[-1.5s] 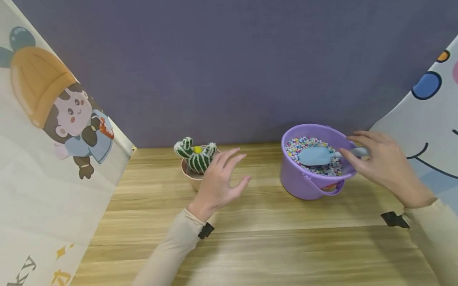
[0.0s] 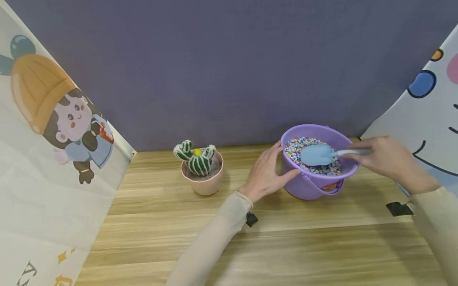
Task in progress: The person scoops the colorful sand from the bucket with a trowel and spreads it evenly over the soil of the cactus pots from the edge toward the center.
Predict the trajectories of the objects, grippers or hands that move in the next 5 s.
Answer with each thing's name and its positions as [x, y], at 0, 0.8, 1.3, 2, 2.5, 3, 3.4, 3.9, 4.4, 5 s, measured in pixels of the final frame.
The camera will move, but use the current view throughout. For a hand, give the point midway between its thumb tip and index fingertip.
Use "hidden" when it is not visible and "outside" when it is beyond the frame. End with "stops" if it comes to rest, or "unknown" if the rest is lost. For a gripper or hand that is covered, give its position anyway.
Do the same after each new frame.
light blue plastic trowel: [331, 154] [344, 151] [328, 157] [335, 152] [338, 151] [336, 151] [336, 148] [332, 147] [329, 147] [325, 149]
left hand: [295, 158] [296, 157] [296, 157] [296, 158] [296, 157] [294, 156] [284, 156] [277, 158] [265, 160] [247, 166]
right hand: [349, 155] [364, 151] [347, 156] [358, 154] [361, 153] [362, 153] [361, 151] [356, 149] [352, 148] [347, 150]

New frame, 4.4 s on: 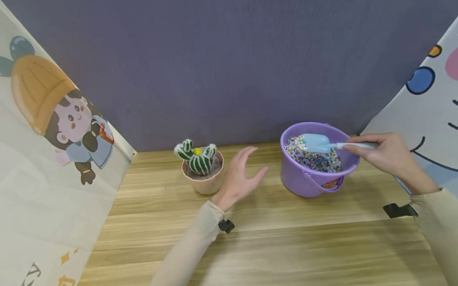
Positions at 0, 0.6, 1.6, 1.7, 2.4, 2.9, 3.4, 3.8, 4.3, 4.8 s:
light blue plastic trowel: [328, 145] [325, 146] [310, 146] [308, 146] [286, 150] [269, 151] [257, 151] [249, 153] [244, 155] [241, 155]
left hand: [265, 158] [247, 164] [196, 177] [192, 177] [190, 171] stops
right hand: [352, 146] [347, 147] [332, 147] [331, 147] [306, 151] [287, 151] [273, 151] [264, 150] [256, 152] [252, 152]

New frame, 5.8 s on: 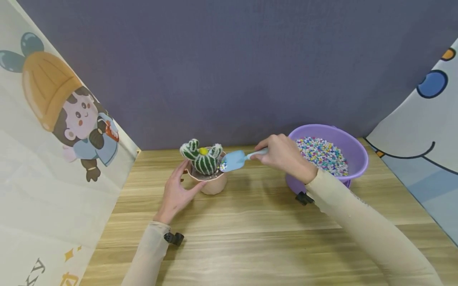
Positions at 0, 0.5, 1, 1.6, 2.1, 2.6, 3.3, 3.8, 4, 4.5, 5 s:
light blue plastic trowel: [243, 158] [245, 156] [244, 157] [245, 156] [249, 158] [257, 153] [271, 153] [284, 149] [289, 149] [301, 147] [319, 143]
left hand: [197, 171] [197, 172] [198, 171] [198, 172] [199, 172] [191, 176] [214, 182] [240, 178] [251, 174] [258, 165] [276, 159]
right hand: [255, 156] [255, 154] [254, 155] [255, 155] [261, 156] [272, 151] [286, 152] [301, 150] [308, 150] [320, 149] [341, 146]

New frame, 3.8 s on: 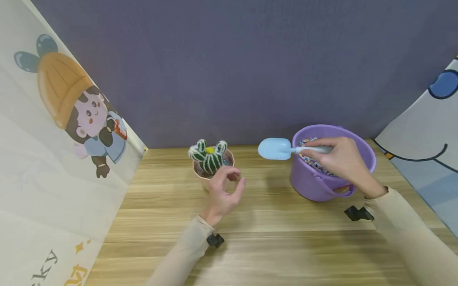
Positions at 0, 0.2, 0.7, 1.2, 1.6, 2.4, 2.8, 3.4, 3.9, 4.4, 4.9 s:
light blue plastic trowel: [289, 149] [294, 150] [306, 147] [325, 143] [329, 149] [368, 152] [348, 156] stops
left hand: [244, 177] [255, 173] [262, 165] [281, 159] [297, 156] [308, 159] [307, 157] [305, 155] [305, 154] [305, 154] [308, 159]
right hand: [306, 150] [314, 150] [326, 149] [347, 147] [350, 150] [393, 150] [369, 153] stops

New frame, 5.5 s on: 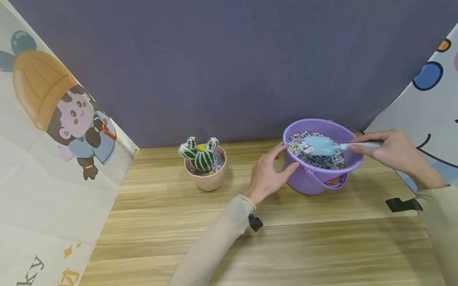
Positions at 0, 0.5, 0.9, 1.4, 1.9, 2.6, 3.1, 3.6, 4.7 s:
light blue plastic trowel: [332, 146] [327, 147] [323, 145] [311, 149] [306, 147] [291, 152] [279, 153] [266, 155] [242, 146]
left hand: [296, 154] [289, 157] [282, 160] [272, 161] [260, 163] [238, 166] [218, 169] [201, 168] [195, 160]
right hand: [355, 146] [348, 146] [345, 145] [334, 147] [327, 147] [311, 152] [299, 154] [284, 154] [255, 144]

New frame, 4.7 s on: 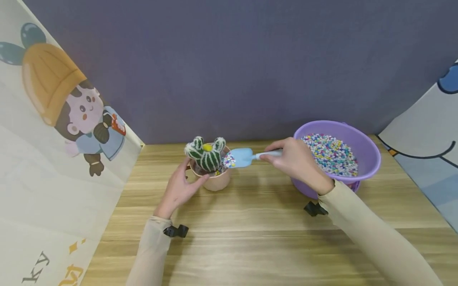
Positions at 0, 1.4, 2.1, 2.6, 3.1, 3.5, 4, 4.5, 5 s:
light blue plastic trowel: [250, 156] [251, 159] [249, 159] [250, 160] [250, 163] [252, 160] [267, 151] [279, 146] [294, 139]
left hand: [201, 165] [207, 166] [210, 165] [212, 166] [211, 166] [211, 163] [198, 156] [205, 160] [247, 163]
right hand: [264, 156] [263, 156] [262, 156] [260, 158] [262, 161] [265, 158] [283, 150] [296, 146] [315, 140]

